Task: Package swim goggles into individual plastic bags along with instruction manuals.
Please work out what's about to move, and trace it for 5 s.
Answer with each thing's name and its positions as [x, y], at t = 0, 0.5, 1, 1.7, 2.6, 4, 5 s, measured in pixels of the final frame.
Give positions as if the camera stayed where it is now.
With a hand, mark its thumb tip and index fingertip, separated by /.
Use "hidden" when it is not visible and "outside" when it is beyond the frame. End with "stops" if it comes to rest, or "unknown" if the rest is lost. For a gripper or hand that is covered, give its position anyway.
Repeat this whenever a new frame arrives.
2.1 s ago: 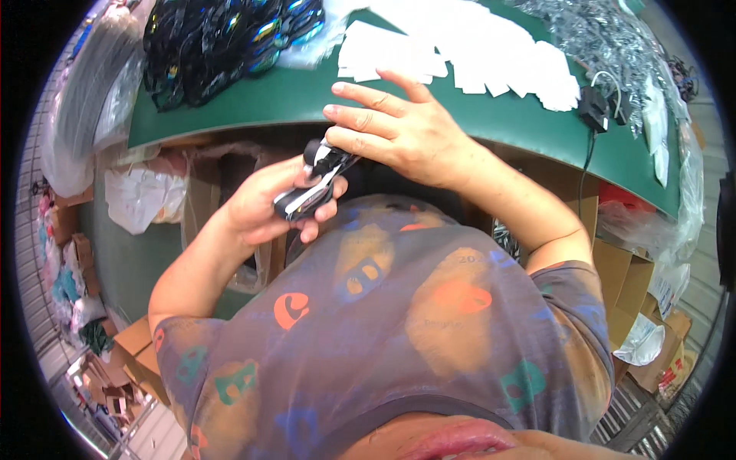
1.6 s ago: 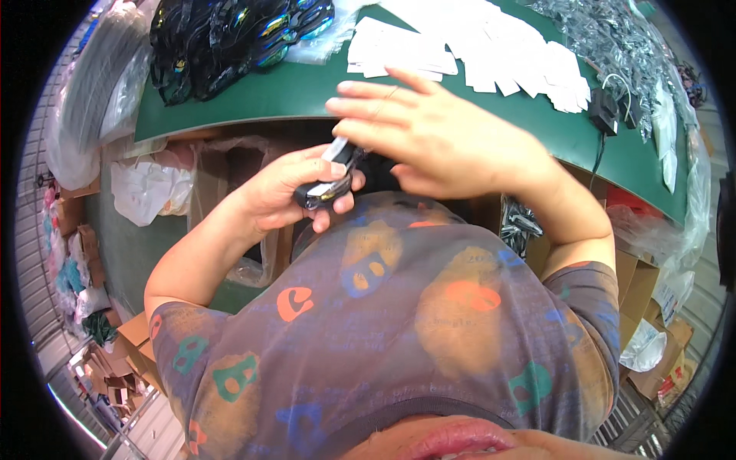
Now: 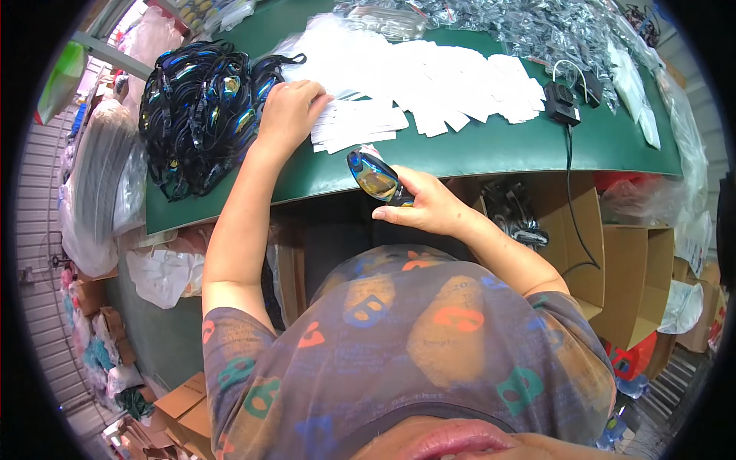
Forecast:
black swim goggles with mirrored lenses: [379, 178] [383, 173] [414, 142] [389, 113] [404, 118] [380, 134] [381, 120]
clear plastic zip bag: [333, 78] [341, 90] [357, 144] [352, 131] [355, 134] [354, 107] [372, 110]
left hand: [331, 104]/[320, 97] [322, 99]/[322, 91] [332, 131]/[334, 134] [364, 158]/[364, 149] [343, 142]/[346, 139] [344, 113]/[342, 105] [373, 168]/[370, 159]
right hand: [377, 216]/[373, 181] [379, 212]/[377, 179] [397, 178]/[391, 155] [375, 156]/[373, 117] [386, 158]/[387, 121] [410, 155]/[399, 121] [383, 159]/[376, 130]

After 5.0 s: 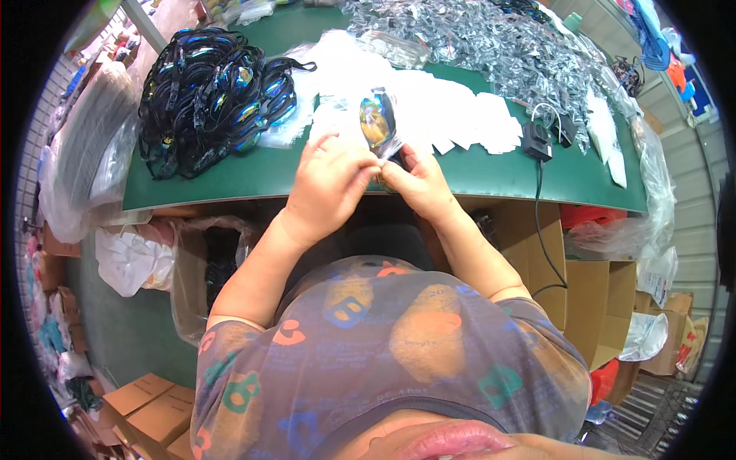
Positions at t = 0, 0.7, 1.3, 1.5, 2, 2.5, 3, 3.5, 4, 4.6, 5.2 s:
black swim goggles with mirrored lenses: [379, 132] [356, 140] [360, 145] [362, 144] [356, 131] [384, 222] [366, 232] [368, 234] [376, 235] [389, 238] [380, 232]
clear plastic zip bag: [375, 121] [351, 129] [353, 133] [356, 133] [356, 132] [380, 224] [367, 232] [369, 234] [378, 235] [389, 235] [379, 229]
left hand: [368, 172]/[368, 163] [342, 125]/[354, 125] [345, 156]/[346, 151] [349, 160]/[349, 153] [367, 168]/[356, 167] [356, 226]/[332, 220] [369, 251]/[363, 231] [364, 219]/[366, 211] [372, 246]/[375, 237] [380, 232]/[384, 225] [361, 241]/[345, 233]
right hand: [376, 166]/[373, 140] [372, 179]/[376, 137] [375, 174]/[369, 150] [375, 171]/[374, 149] [388, 157]/[391, 150] [399, 265]/[375, 177] [363, 240]/[363, 209] [361, 241]/[366, 209] [360, 249]/[366, 212] [396, 229]/[393, 217] [398, 219]/[394, 222]

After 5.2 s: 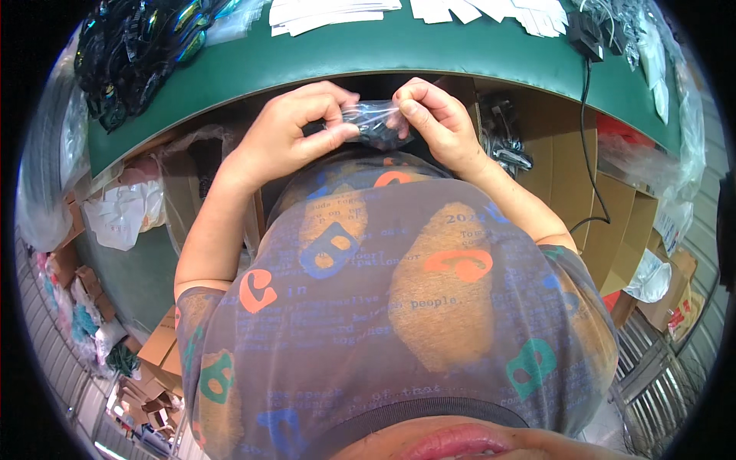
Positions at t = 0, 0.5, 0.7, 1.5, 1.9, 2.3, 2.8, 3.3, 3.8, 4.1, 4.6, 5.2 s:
clear plastic zip bag: [375, 122] [373, 115] [375, 115] [374, 117] [373, 118] [387, 123] [381, 112] [394, 120] [386, 116] [385, 119] [392, 121] [383, 123]
left hand: [350, 139]/[327, 131] [369, 129]/[365, 83] [372, 130]/[364, 85] [379, 133]/[369, 84] [381, 132]/[372, 84] [379, 122]/[382, 118] [387, 132]/[386, 104] [396, 138]/[390, 83] [400, 139]/[391, 81] [399, 138]/[390, 81] [402, 140]/[395, 82] [402, 140]/[398, 83]
right hand: [402, 107]/[396, 111] [405, 102]/[400, 98] [407, 108]/[401, 97] [399, 115]/[397, 107] [396, 118]/[395, 110] [400, 121]/[399, 113] [403, 109]/[400, 105] [412, 94]/[410, 83] [386, 109]/[388, 97] [403, 96]/[392, 84] [408, 106]/[384, 94] [401, 114]/[372, 105]

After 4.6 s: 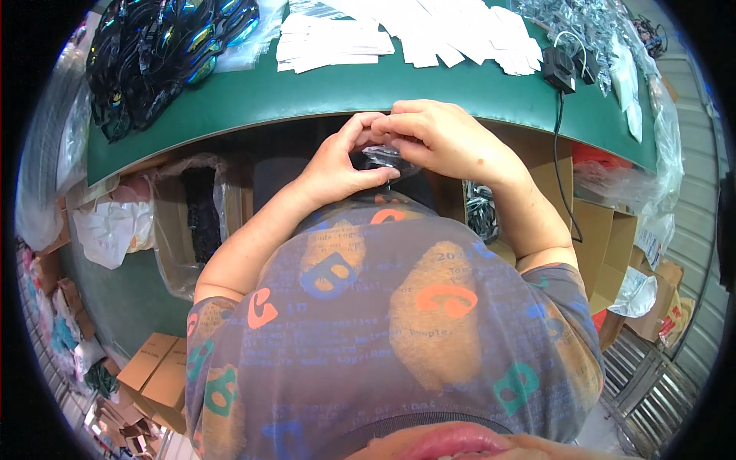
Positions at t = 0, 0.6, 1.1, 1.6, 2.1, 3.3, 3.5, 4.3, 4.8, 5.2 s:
black swim goggles with mirrored lenses: [382, 160] [375, 161] [375, 160] [370, 160] [376, 155] [367, 156] stops
clear plastic zip bag: [384, 158] [377, 159] [378, 160] [372, 157] [380, 148] [369, 151] stops
right hand: [399, 144]/[379, 132] [393, 150]/[368, 141] [384, 139]/[379, 131] [387, 151]/[374, 142] [407, 151]/[409, 128] [393, 155]/[389, 143] [392, 152]/[392, 143] [383, 152]/[386, 146] [387, 140]/[392, 139] [388, 149]/[391, 137]

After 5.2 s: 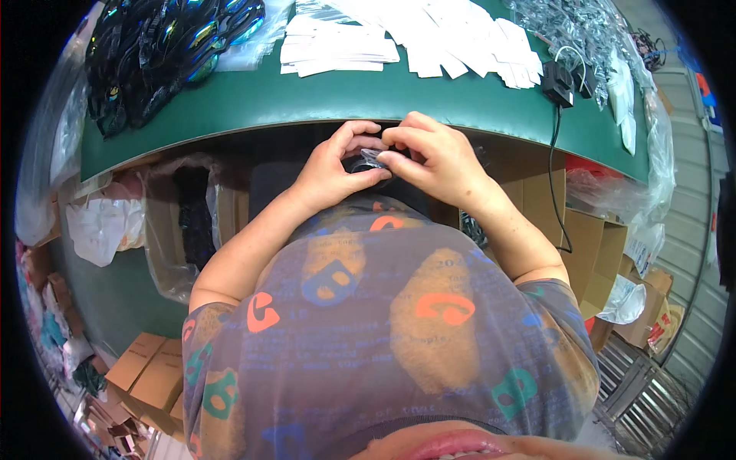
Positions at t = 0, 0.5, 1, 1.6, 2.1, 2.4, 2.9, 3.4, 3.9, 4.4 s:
black swim goggles with mirrored lenses: [366, 163] [360, 162] [364, 163] [366, 162] [366, 162] [365, 163] [364, 162] [343, 167] [352, 175] [399, 191]
clear plastic zip bag: [370, 160] [361, 159] [366, 159] [368, 159] [368, 160] [367, 160] [372, 156] [346, 166] [352, 170] [399, 190]
left hand: [384, 177]/[377, 133] [384, 170]/[378, 132] [382, 169]/[376, 131] [389, 172]/[384, 130] [392, 173]/[387, 131] [391, 174]/[387, 131] [385, 171]/[378, 131] [367, 173]/[366, 167] [338, 160]/[340, 155] [342, 167]/[342, 161]
right hand: [389, 159]/[392, 147] [376, 149]/[377, 139] [388, 162]/[386, 150] [389, 158]/[387, 148] [387, 158]/[385, 151] [386, 157]/[385, 151] [385, 159]/[382, 148] [378, 172]/[378, 163] [376, 179]/[375, 170] [448, 207]/[452, 202]

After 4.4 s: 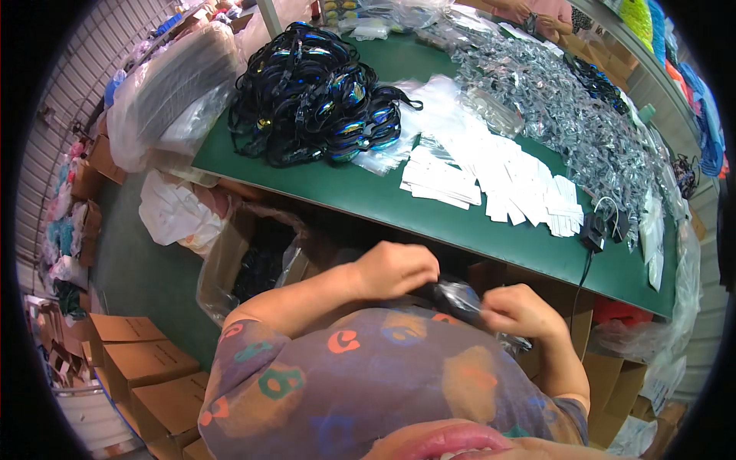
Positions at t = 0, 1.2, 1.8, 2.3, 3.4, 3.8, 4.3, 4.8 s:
black swim goggles with mirrored lenses: hidden [469, 259] [449, 185] [405, 189] [406, 151] [426, 154] [442, 185] [401, 186]
clear lens protector film: hidden hidden hidden hidden [465, 118] [427, 140] hidden hidden
left hand: [426, 270]/[427, 266] [442, 128]/[455, 109] [438, 178]/[451, 177] [403, 180]/[419, 187] [408, 144]/[420, 145] [428, 150]/[437, 141] [441, 181]/[459, 170] [371, 166]/[396, 135]
right hand: [490, 319]/[493, 316] [480, 140]/[449, 129] [503, 109]/[475, 87] [469, 190]/[460, 171] [474, 116]/[472, 122] [440, 153]/[446, 156] [465, 153]/[429, 166] [526, 123]/[528, 116]

